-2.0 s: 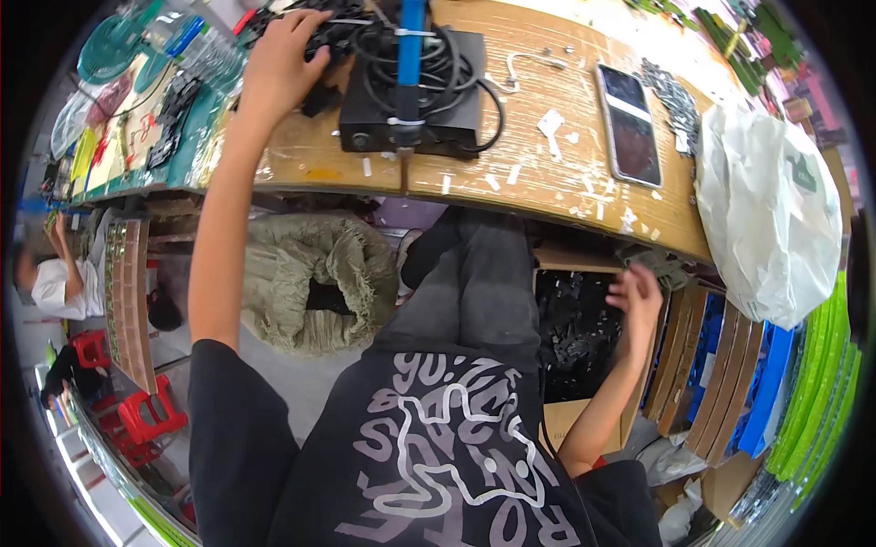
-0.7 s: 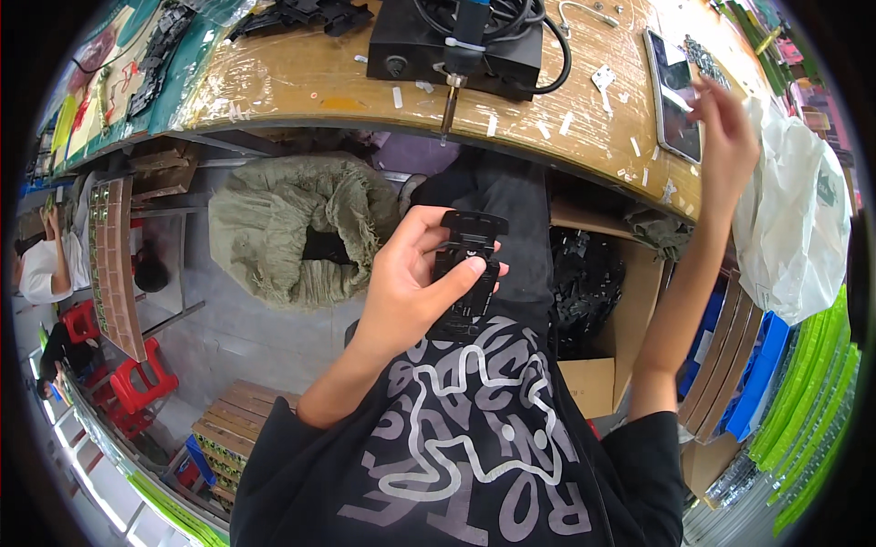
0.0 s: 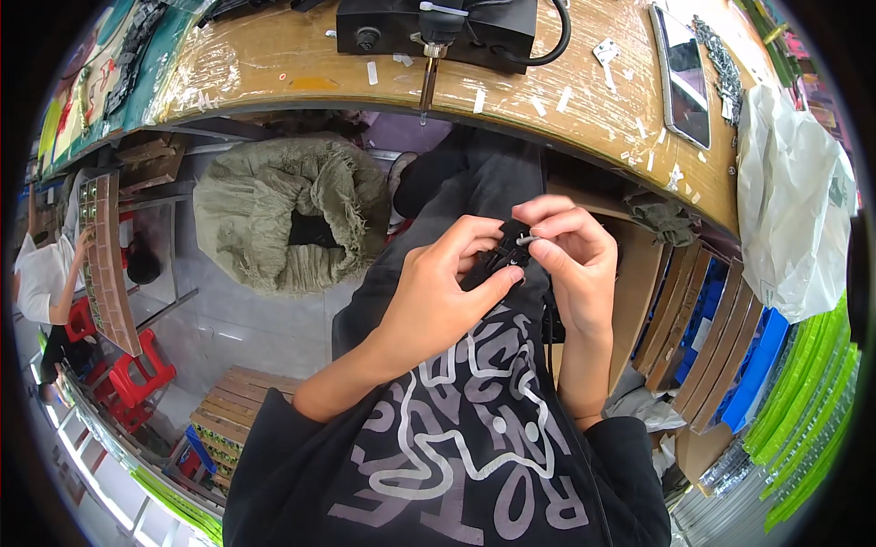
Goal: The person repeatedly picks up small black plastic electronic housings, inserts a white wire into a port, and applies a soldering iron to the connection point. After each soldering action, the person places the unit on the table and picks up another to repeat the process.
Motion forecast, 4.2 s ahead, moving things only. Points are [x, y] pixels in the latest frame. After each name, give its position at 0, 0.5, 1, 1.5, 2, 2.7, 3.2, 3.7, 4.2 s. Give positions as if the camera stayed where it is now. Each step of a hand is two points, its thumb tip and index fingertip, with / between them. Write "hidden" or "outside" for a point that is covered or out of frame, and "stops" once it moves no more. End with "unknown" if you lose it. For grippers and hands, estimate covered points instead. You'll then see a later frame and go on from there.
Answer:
black plastic housing: [495, 260] [494, 266] [486, 264] [409, 281] [421, 216] [425, 213] [424, 204] [424, 203] [423, 197]
left hand: [517, 275]/[502, 233] [516, 276]/[511, 240] [500, 272]/[498, 240] [444, 238]/[471, 238] [413, 165]/[416, 155] [416, 157]/[417, 149] [414, 149]/[414, 147] [416, 147]/[413, 148] [412, 139]/[412, 134]
right hand: [533, 245]/[537, 230] [529, 243]/[535, 232] [517, 239]/[515, 228] [486, 239]/[476, 225] [455, 234]/[450, 199] [450, 241]/[447, 200] [450, 231]/[446, 192] [452, 228]/[447, 191] [451, 220]/[447, 182]

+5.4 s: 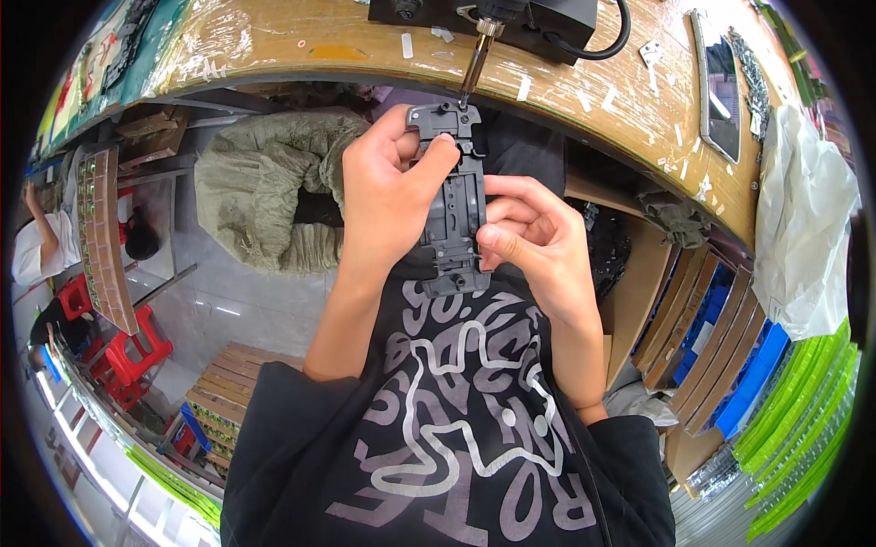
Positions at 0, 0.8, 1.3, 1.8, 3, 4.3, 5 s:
black plastic housing: hidden hidden outside outside [487, 203] [504, 264] [472, 303]
small silver metal contact: hidden hidden hidden hidden [622, 247] [598, 252] hidden
left hand: [447, 138]/[447, 133] [265, 36]/[253, 17] outside outside [441, 210]/[415, 164] [460, 306]/[416, 259] [506, 260]/[517, 256]
right hand: [482, 230]/[479, 189] [596, 238]/[602, 238] [688, 243]/[688, 226] [745, 99]/[745, 94] [613, 259]/[641, 249] [602, 260]/[625, 253] [535, 230]/[549, 199]

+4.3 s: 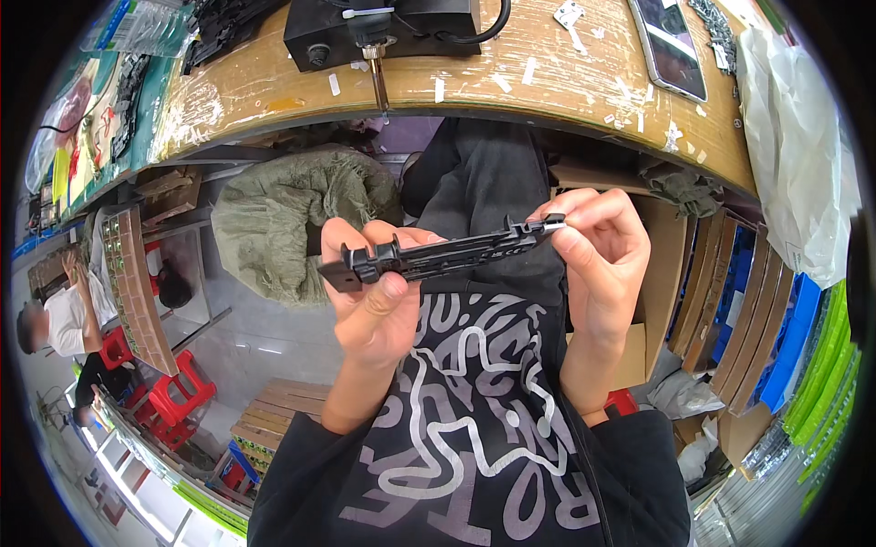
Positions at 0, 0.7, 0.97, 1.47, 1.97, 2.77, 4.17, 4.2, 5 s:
black plastic housing: [441, 254] [437, 299] [410, 233] [410, 211] [409, 210] [411, 209] [408, 199] [409, 200] [412, 209]
left hand: [401, 297]/[362, 262] [461, 253]/[478, 249] [418, 192]/[418, 182] [416, 160]/[415, 155] [416, 159]/[414, 156] [418, 159]/[413, 152] [416, 145]/[411, 149] [416, 145]/[410, 149] [420, 158]/[411, 155]
right hand: [554, 235]/[578, 222] [487, 220]/[494, 187] [459, 224]/[457, 196] [437, 253]/[443, 216] [438, 253]/[443, 215] unknown

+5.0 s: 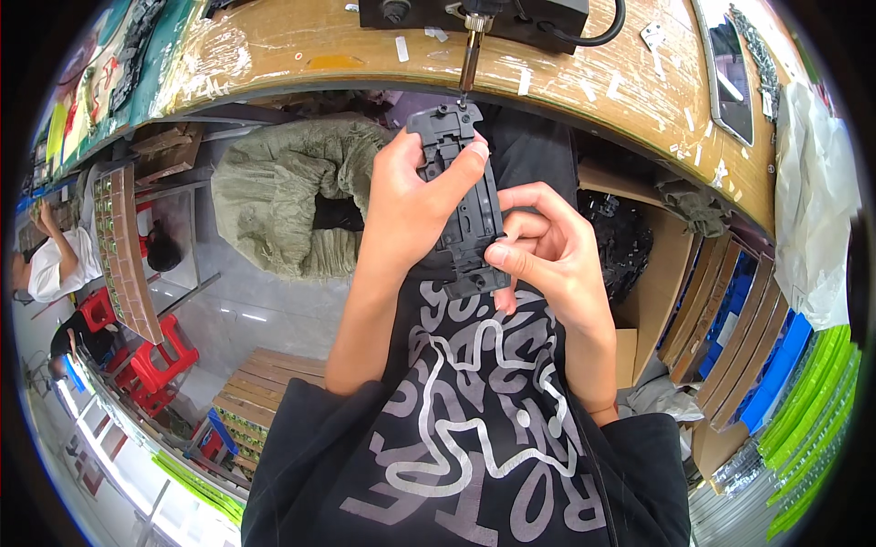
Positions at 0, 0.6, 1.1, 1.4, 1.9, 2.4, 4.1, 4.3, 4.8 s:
black plastic housing: hidden hidden outside outside [238, 70] [348, 228] [482, 309] [445, 306] [460, 213]
small silver metal contact: hidden hidden hidden hidden hidden hidden hidden [517, 247] [463, 146]
left hand: [483, 149]/[469, 142] outside outside outside [167, 72]/[189, 57] [317, 174]/[398, 123] [514, 240]/[531, 247] [483, 230]/[526, 234] [447, 147]/[447, 132]
right hand: [490, 250]/[497, 207] [621, 247]/[629, 251] [746, 217]/[747, 202] [762, 66]/[760, 54] [756, 53]/[759, 50] [740, 156]/[743, 132] [555, 266]/[555, 252] [526, 236]/[521, 225] [490, 217]/[480, 195]

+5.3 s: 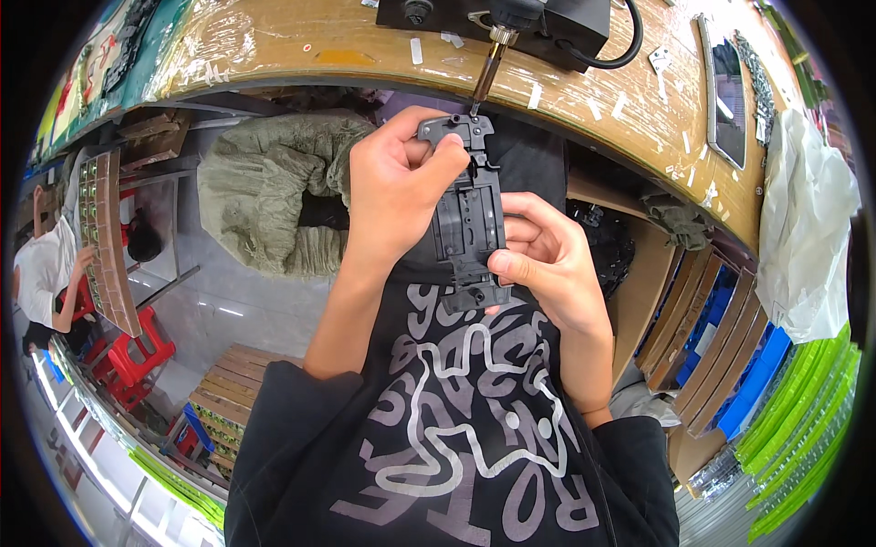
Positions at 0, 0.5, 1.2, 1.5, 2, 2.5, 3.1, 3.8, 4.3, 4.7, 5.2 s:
black plastic housing: [467, 215] [468, 215] [465, 205] [466, 205] [464, 203] [463, 201] [462, 211] [528, 219] hidden hidden hidden
black plastic housing: outside outside outside outside outside outside outside outside outside outside [218, 122]
left hand: [458, 140]/[458, 131] [457, 139]/[454, 126] [453, 133]/[453, 114] [454, 130]/[454, 111] [452, 128]/[451, 113] [452, 125]/[452, 110] [450, 139]/[450, 123] [355, 103]/[369, 107] outside outside [180, 105]/[192, 73]
right hand: [492, 257]/[482, 206] [496, 257]/[482, 203] [493, 247]/[479, 195] [494, 245]/[480, 193] [495, 239]/[477, 192] [495, 238]/[479, 191] [491, 247]/[477, 199] [548, 234]/[552, 203] [603, 259]/[609, 259] [725, 233]/[736, 223] [737, 59]/[735, 46]

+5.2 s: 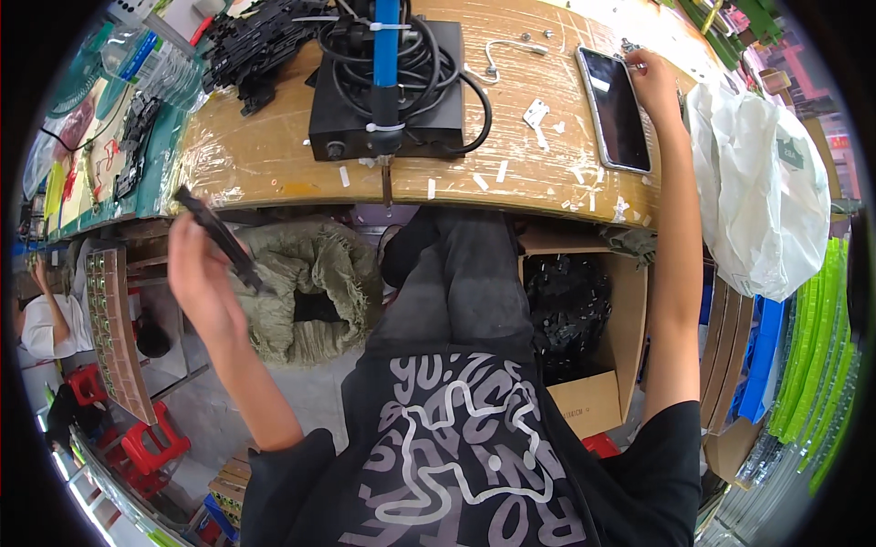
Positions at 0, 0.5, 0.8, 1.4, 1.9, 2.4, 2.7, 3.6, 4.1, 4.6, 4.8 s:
black plastic housing: [222, 239] [365, 323] [408, 340] [448, 354] [447, 353] [435, 350] [410, 366] [401, 289] stops
small silver metal contact: hidden hidden [608, 129] [488, 306] [483, 301] [472, 305] [460, 318] [401, 240] stops
left hand: [193, 226]/[197, 200] [355, 289]/[388, 273] [406, 318]/[454, 303] [451, 317]/[506, 328] [460, 320]/[493, 326] [454, 327]/[482, 318] [421, 321]/[469, 320] [391, 240]/[393, 235] stops
right hand: [634, 66]/[630, 54] [649, 66]/[646, 60] [619, 128]/[622, 111] [493, 297]/[511, 275] [492, 292]/[510, 283] [477, 299]/[471, 287] [465, 309]/[455, 304] [429, 323]/[421, 289] stops

